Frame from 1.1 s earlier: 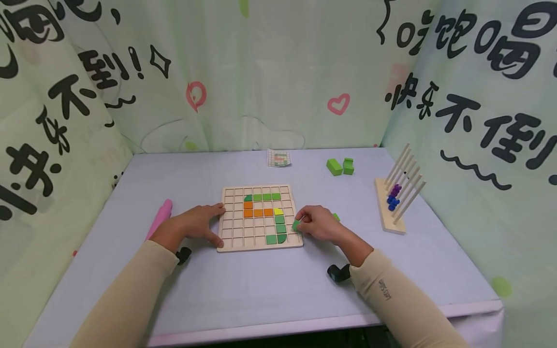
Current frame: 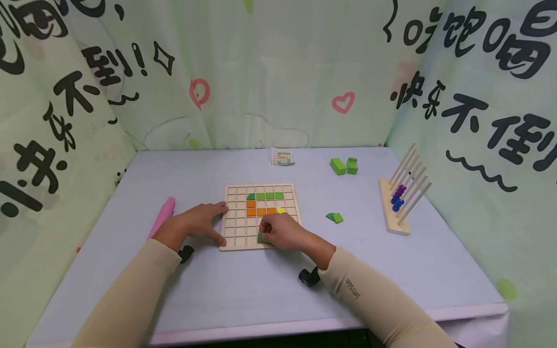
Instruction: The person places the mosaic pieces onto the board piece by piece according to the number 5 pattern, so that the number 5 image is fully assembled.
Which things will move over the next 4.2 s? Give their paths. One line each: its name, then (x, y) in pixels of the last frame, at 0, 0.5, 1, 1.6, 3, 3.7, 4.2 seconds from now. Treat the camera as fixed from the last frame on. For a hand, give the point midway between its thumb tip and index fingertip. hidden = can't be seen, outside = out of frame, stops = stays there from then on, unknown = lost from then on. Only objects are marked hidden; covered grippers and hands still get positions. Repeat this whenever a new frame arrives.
dark green quarter-circle tile: (331, 216) (331, 216) (331, 216) hidden (324, 212) (277, 223) (253, 234)
right hand: (270, 235) (270, 237) (270, 235) (306, 217) (331, 212) (285, 220) (262, 232)

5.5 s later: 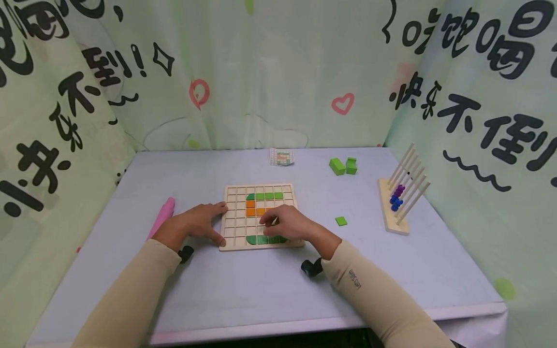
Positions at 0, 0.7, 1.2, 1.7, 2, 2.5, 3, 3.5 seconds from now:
light green square tile: (341, 221) (341, 220) (340, 219) (338, 217) (330, 216) (303, 216) (272, 220) (250, 229)
right hand: (270, 228) (327, 215) (344, 218) (343, 216) (335, 215) (309, 215) (279, 217) (259, 224)

